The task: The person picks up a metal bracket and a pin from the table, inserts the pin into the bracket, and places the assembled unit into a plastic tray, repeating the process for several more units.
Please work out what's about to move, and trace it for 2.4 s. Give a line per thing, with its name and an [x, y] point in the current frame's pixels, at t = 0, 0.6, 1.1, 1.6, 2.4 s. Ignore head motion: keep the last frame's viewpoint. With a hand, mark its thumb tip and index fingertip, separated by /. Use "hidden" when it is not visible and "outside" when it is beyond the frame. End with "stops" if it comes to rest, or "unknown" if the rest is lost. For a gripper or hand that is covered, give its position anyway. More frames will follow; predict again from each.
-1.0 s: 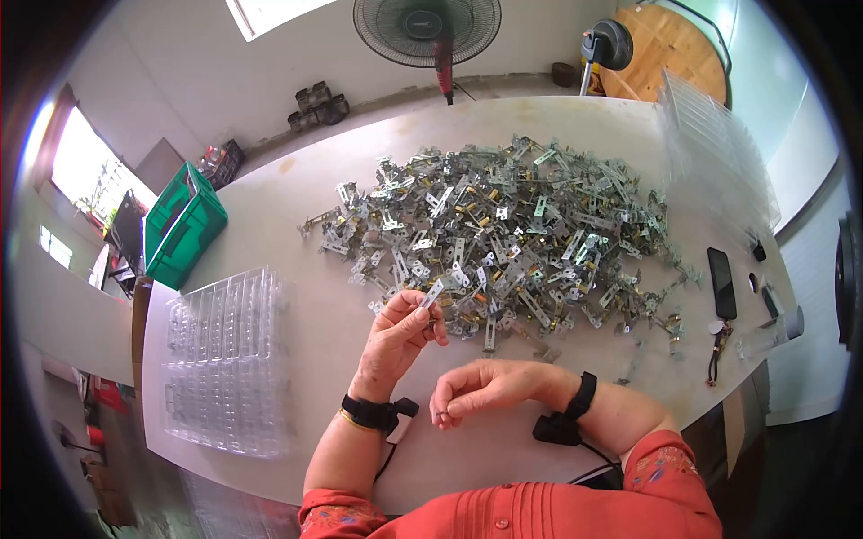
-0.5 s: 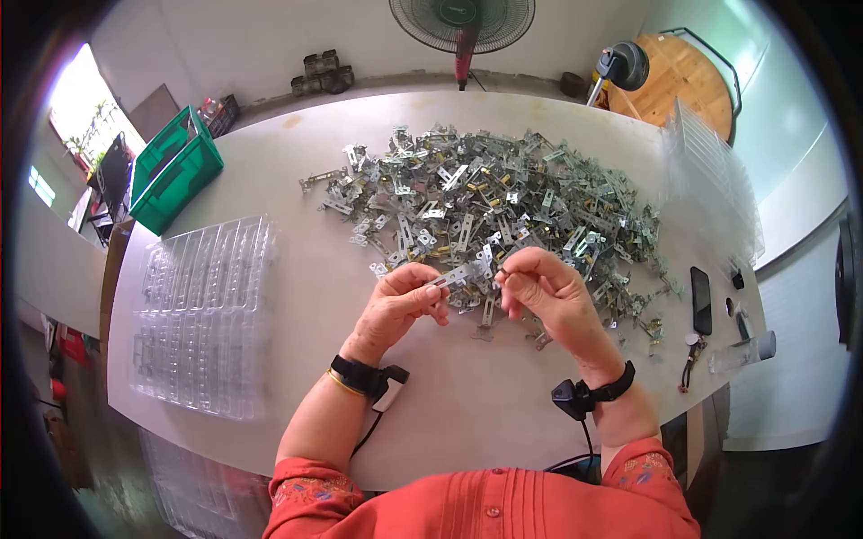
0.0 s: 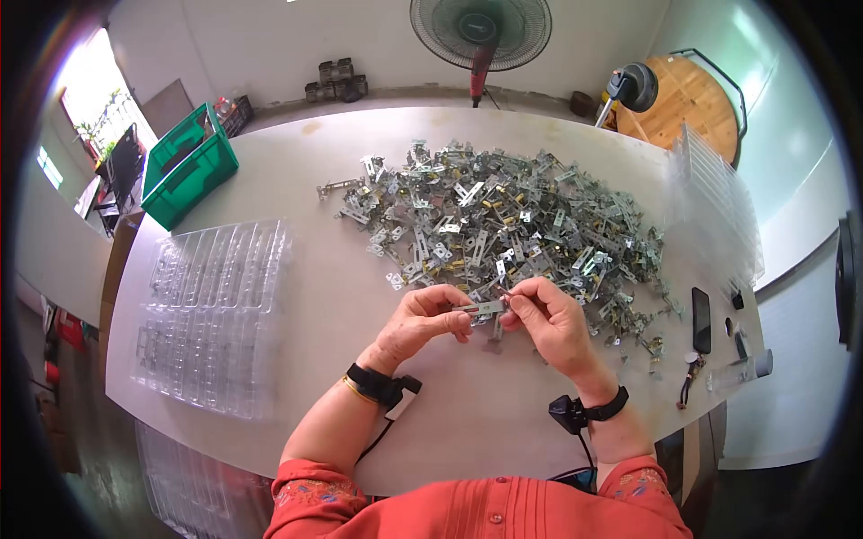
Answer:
slotted silver metal bracket: [484, 309] [502, 320] [513, 320] [514, 329] [515, 333]
left hand: [465, 315]/[469, 310] [504, 337]/[499, 315] [504, 333]/[499, 324] [508, 341]/[500, 335] [508, 345]/[503, 337]
right hand: [514, 299]/[511, 297] [520, 307]/[516, 305] [545, 356]/[539, 354] [575, 481]/[565, 482] [578, 503]/[572, 505]

